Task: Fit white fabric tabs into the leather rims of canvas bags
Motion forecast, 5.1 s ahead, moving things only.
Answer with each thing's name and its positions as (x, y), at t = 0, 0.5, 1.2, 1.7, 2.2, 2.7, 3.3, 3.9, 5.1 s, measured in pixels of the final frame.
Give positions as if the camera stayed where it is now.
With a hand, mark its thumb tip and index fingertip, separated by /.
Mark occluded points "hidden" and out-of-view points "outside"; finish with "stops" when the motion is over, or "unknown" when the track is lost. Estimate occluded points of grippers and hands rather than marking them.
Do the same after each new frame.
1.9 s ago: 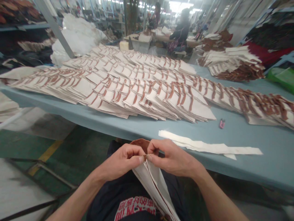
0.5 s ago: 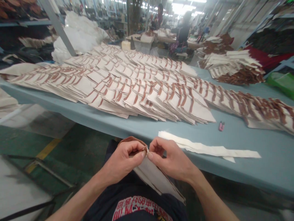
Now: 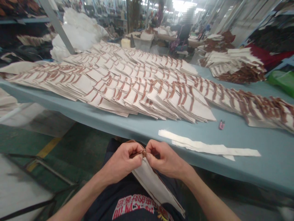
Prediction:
canvas bag with brown leather rim: (151, 178) (153, 179) (145, 161) (149, 161) (146, 163) (147, 162) (147, 163) (142, 164) (147, 164)
left hand: (143, 157)/(142, 161) (144, 153)/(142, 158) (144, 148)/(144, 150) (147, 148)/(146, 156) (146, 147)/(144, 162) (143, 150)/(141, 159) (141, 148)/(140, 156) (132, 145)/(133, 149) (147, 150)/(141, 162)
right hand: (147, 156)/(150, 158) (147, 153)/(149, 156) (149, 149)/(149, 151) (151, 154)/(153, 159) (151, 156)/(151, 157) (152, 154)/(152, 159) (152, 153)/(150, 156) (149, 158)/(147, 161) (153, 155)/(153, 158)

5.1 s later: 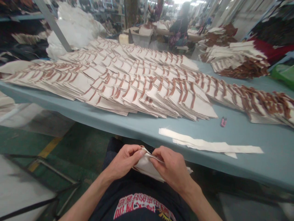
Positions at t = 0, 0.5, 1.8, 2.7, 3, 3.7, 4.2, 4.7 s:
canvas bag with brown leather rim: (147, 165) (145, 157) (150, 169) (144, 162) (146, 156) (148, 165) (147, 160) (147, 175)
left hand: (147, 150)/(141, 162) (147, 148)/(139, 163) (149, 144)/(150, 156) (143, 144)/(145, 157) (146, 146)/(147, 159) (145, 145)/(146, 157) (146, 147)/(145, 159) (146, 144)/(143, 156)
right hand: (153, 154)/(154, 158) (153, 154)/(148, 153) (151, 155)/(153, 160) (146, 155)/(149, 159) (153, 151)/(156, 154) (150, 158)/(151, 156) (146, 152)/(156, 162) (146, 154)/(155, 165)

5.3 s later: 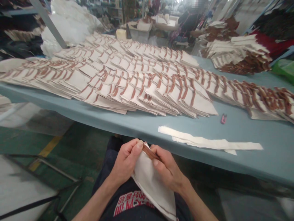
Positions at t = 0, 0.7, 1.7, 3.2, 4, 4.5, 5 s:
canvas bag with brown leather rim: (149, 178) (140, 164) (147, 164) (146, 164) (155, 164) stops
white fabric strip: (209, 142) (209, 142) (207, 139) (208, 140) (198, 131) (201, 134) (282, 127)
left hand: (144, 142)/(142, 156) (145, 148)/(142, 157) (146, 153)/(145, 162) (155, 137)/(156, 133) (163, 140)/(166, 129) (163, 140)/(166, 129) (161, 138)/(163, 126)
right hand: (153, 161)/(153, 165) (151, 162)/(146, 164) (161, 131)/(163, 132) (169, 126)/(170, 131) (242, 121)/(234, 120) (277, 127)/(268, 126) outside

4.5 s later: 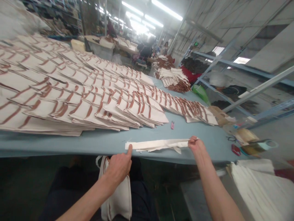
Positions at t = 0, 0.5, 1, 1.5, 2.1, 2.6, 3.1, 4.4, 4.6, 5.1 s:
canvas bag with brown leather rim: (117, 192) (117, 192) (85, 206) (88, 214) (83, 192) (82, 165) (83, 176) outside outside outside
white fabric strip: (160, 144) (198, 130) (84, 157) (82, 179) (131, 127) (155, 100) (165, 115) (79, 195) (96, 188) (89, 187)
left hand: (127, 159)/(130, 145) (125, 157)/(128, 143) (100, 178)/(100, 194) (88, 172)/(99, 171) (97, 144)/(86, 157) (91, 111)/(90, 111) (82, 128)/(80, 140) (94, 170)/(107, 182) (96, 178)/(109, 195) (99, 178)/(97, 204)
right hand: (198, 129)/(195, 129) (204, 124)/(204, 130) (100, 146)/(95, 155) (95, 180)/(90, 186) (162, 97)/(162, 96) (167, 79)/(166, 81) (166, 94)/(169, 103) unknown

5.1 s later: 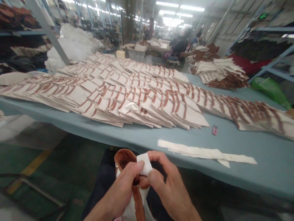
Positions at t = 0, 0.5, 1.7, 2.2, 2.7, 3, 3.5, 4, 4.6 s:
canvas bag with brown leather rim: (136, 193) (139, 198) (139, 196) (127, 208) (123, 204) (138, 188) (131, 175) (131, 178) (133, 177)
white fabric strip: (144, 164) (151, 163) (148, 172) (136, 198) (142, 186) (156, 174) (140, 169) (141, 162) (143, 160)
left hand: (144, 161)/(141, 182) (140, 160)/(147, 182) (135, 159)/(139, 172) (119, 183)/(116, 204) (120, 198)/(123, 204) (130, 170)/(132, 180) (140, 160)/(141, 166) (137, 164)/(144, 163) (137, 164)/(144, 161)
right hand: (144, 169)/(142, 162) (152, 157)/(145, 165) (147, 163)/(149, 174) (134, 188)/(134, 197) (141, 177)/(142, 187) (154, 169)/(159, 179) (138, 162)/(143, 174) (139, 158)/(143, 167) (141, 157)/(144, 166)

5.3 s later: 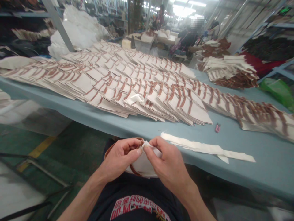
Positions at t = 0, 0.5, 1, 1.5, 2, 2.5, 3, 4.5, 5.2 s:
canvas bag with brown leather rim: (140, 163) (139, 162) (141, 161) (140, 159) (135, 160) (136, 159) (139, 171) (148, 178) (147, 178)
white fabric strip: (151, 149) (150, 148) (151, 147) (150, 149) (143, 152) (148, 171) (148, 170) (159, 178) (157, 182)
left hand: (145, 152)/(148, 150) (137, 146)/(142, 149) (145, 147)/(148, 147) (142, 148)/(144, 154) (137, 153)/(140, 160) (139, 153)/(143, 162) (137, 155)/(141, 159) (145, 155)/(144, 164) (144, 159)/(140, 165)
right hand: (146, 145)/(149, 153) (146, 145)/(149, 153) (148, 144)/(150, 151) (146, 145)/(150, 151) (139, 150)/(145, 157) (146, 148)/(147, 157) (145, 147)/(147, 154) (146, 156)/(142, 149) (146, 162)/(141, 149)

